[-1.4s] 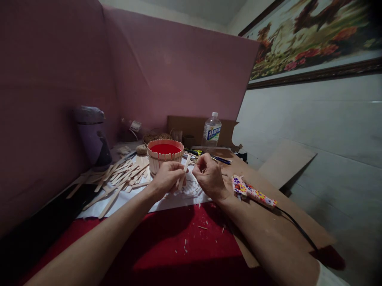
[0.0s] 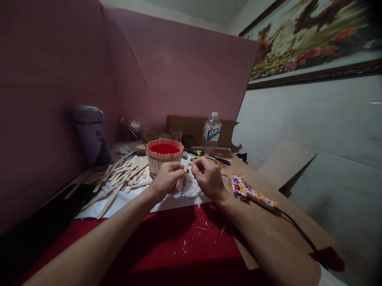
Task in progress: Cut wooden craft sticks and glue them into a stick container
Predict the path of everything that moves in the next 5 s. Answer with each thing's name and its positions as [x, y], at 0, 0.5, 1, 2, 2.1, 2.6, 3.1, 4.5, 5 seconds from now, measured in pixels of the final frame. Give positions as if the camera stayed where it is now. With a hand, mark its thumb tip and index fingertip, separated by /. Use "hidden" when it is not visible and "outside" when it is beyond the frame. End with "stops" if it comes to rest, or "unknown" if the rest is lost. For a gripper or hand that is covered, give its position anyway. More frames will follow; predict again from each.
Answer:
left hand: [188, 173]/[191, 175] [189, 176]/[189, 181] [187, 174]/[191, 175] [189, 174]/[191, 176] [188, 172]/[189, 175] [184, 175]/[186, 181] [187, 175]/[191, 176] [188, 169]/[188, 173] [187, 169]/[184, 175]
right hand: [193, 164]/[192, 169] [190, 171]/[188, 173] [201, 159]/[196, 159] [202, 158]/[198, 160] [198, 160]/[192, 164] [190, 170]/[188, 172] [202, 159]/[202, 163] [203, 159]/[198, 162] [190, 167]/[187, 171]

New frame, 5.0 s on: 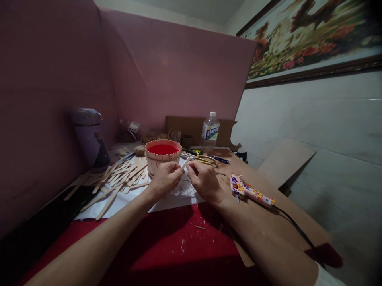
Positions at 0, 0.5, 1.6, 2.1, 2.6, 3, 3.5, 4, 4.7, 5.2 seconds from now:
right hand: [188, 167]/[185, 171] [190, 169]/[188, 174] [188, 169]/[186, 173] [197, 162]/[192, 165] [187, 165]/[186, 172] [190, 167]/[189, 173] [186, 166]/[186, 172] [189, 166]/[187, 173] [194, 163]/[194, 169] [187, 161]/[189, 168]

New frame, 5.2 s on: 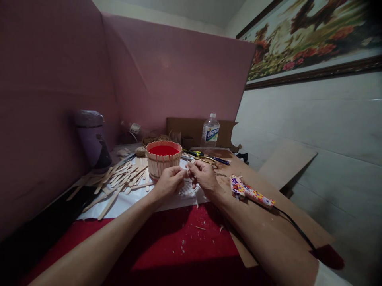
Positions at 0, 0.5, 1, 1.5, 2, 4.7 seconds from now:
wooden craft stick: [187, 168] [193, 165] [197, 168] [195, 164] [189, 172] [189, 124]
left hand: [191, 169]/[187, 177] [190, 171]/[187, 179] [187, 171]/[186, 180] [189, 173]/[187, 182] [195, 173]/[192, 184] [188, 199]/[186, 199]
right hand: [188, 162]/[190, 168] [190, 160]/[192, 168] [200, 154]/[200, 163] [202, 155]/[204, 158] [192, 158]/[188, 169] [190, 124]/[192, 124]

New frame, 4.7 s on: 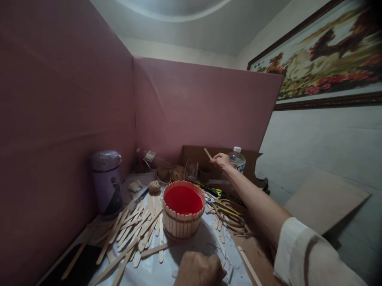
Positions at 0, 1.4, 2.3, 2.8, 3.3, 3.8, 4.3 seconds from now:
wooden craft stick: [209, 155] [214, 167] [213, 241] [214, 251] [219, 262] [217, 250] [211, 242]
gold-handled scissors: [226, 211] [226, 211] [226, 211] [226, 211] [226, 211] [222, 205] [242, 186]
left hand: [214, 270]/[211, 269] [216, 268]/[215, 273] [218, 236]/[220, 260] [223, 244]/[219, 259] [226, 246]/[223, 260] [227, 248]/[220, 256] [219, 241]/[215, 253]
right hand: [211, 155]/[212, 154] [222, 157]/[219, 158] [224, 241]/[219, 251] [221, 255]/[221, 274] [264, 232]/[259, 231] [235, 214]/[228, 209] [254, 203]/[254, 195]

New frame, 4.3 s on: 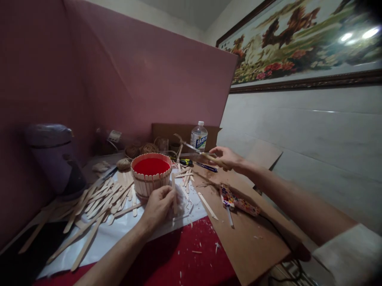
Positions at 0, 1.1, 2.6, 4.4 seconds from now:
wooden craft stick: [174, 193] [168, 188] [161, 178] [166, 176]
gold-handled scissors: [202, 153] [190, 196] hidden [182, 200]
left hand: [180, 191]/[178, 200] [172, 182]/[172, 190] [165, 176]/[164, 189] [171, 179]/[166, 194]
right hand: [208, 162]/[209, 158] [196, 183]/[178, 193] unknown

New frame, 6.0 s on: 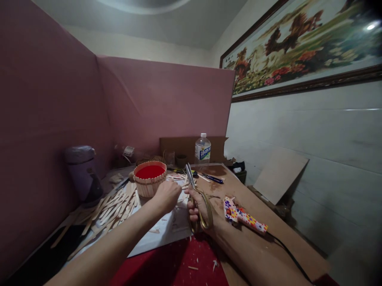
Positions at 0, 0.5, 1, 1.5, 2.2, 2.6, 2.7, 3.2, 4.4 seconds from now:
thin wooden stick sliver: hidden hidden hidden [184, 186] [178, 201] stops
left hand: [175, 194]/[178, 196] [185, 182]/[183, 176] [185, 184]/[184, 178] [182, 178]/[182, 179] [180, 201]/[179, 204] [183, 211]/[178, 204] [182, 208]/[178, 203] [175, 203]/[174, 201] [185, 214]/[181, 221]
right hand: [187, 185]/[187, 192] [190, 185]/[189, 192] [190, 186]/[189, 192] [188, 189]/[187, 192] [179, 199]/[182, 197] [178, 205]/[184, 193] [178, 206]/[184, 193] [180, 204]/[187, 192] [182, 200]/[187, 190]

